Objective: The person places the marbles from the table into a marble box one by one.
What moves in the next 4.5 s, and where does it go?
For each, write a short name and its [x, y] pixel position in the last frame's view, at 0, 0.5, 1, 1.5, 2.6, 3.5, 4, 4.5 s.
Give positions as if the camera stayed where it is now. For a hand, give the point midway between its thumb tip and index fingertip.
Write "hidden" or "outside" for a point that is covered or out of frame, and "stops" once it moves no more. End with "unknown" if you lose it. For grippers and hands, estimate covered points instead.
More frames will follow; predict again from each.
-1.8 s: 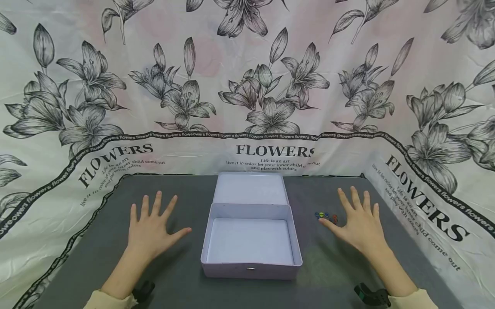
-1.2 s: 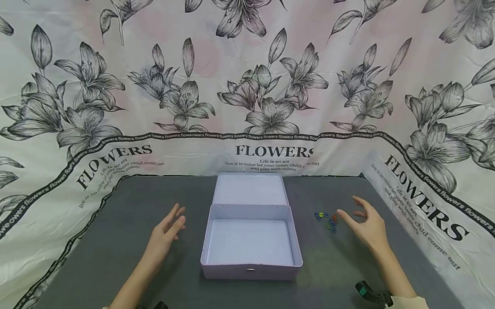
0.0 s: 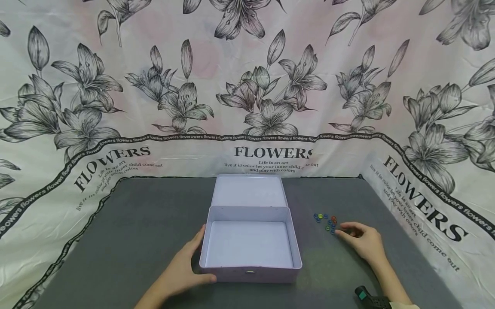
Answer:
blue glass marble: [333, 232] [333, 232] [333, 230] [331, 226] [287, 187] [241, 199] [229, 216] [228, 224]
right hand: [340, 228] [336, 231] [333, 230] [333, 227] [291, 188] [245, 200] [234, 216] [233, 224]

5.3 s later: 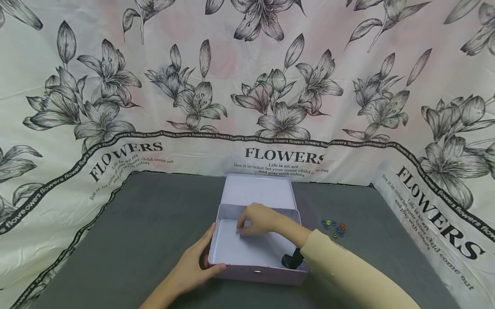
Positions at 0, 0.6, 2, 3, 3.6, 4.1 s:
blue glass marble: [238, 232] [251, 238] stops
right hand: [243, 230] [259, 211] [347, 220] [344, 229] [345, 227] [345, 225]

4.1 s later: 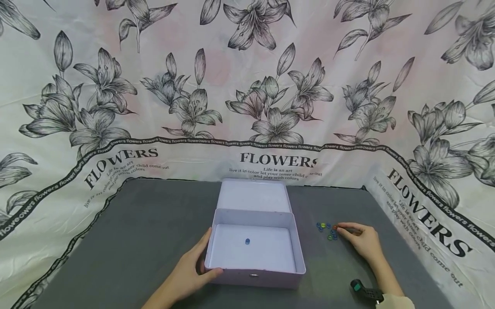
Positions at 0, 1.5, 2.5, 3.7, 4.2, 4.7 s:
red glass marble: [335, 228] [301, 194] [272, 187] [240, 215] [239, 228] [243, 232]
right hand: [339, 226] [303, 193] [275, 187] [243, 215] [244, 229] [247, 232]

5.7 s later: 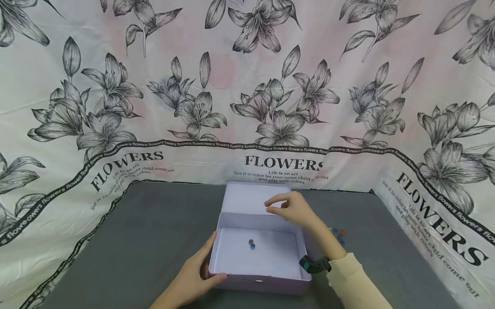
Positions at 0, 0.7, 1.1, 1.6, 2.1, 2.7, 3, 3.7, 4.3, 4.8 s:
red glass marble: [342, 233] hidden hidden hidden hidden [343, 231] [343, 232] [342, 231] [341, 225] [330, 215]
right hand: [269, 207] [312, 207] [327, 212] [337, 224] [340, 229] [344, 229] [345, 231] [344, 230] [344, 223] [332, 214]

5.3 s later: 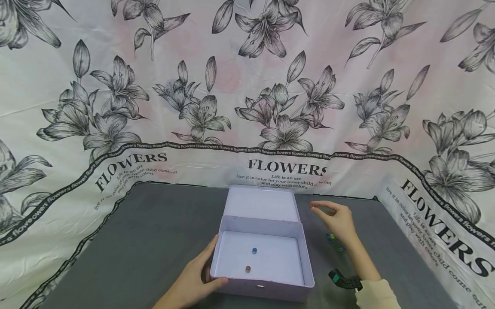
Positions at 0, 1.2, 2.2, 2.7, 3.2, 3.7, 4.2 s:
red glass marble: [312, 206] [269, 201] [240, 230] [245, 239] [250, 261] stops
right hand: [315, 205] [273, 201] [251, 229] [252, 239] [253, 239] [256, 228] [277, 219]

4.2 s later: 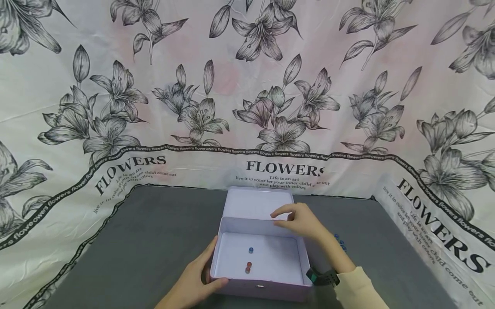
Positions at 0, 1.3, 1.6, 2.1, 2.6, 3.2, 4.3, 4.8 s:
blue glass marble: [343, 249] [343, 249] [343, 249] [343, 249] [341, 247] [339, 246] [322, 219] [301, 203]
right hand: [276, 219] [343, 233] [347, 237] [347, 242] [344, 246] [341, 245] [326, 219] [304, 203]

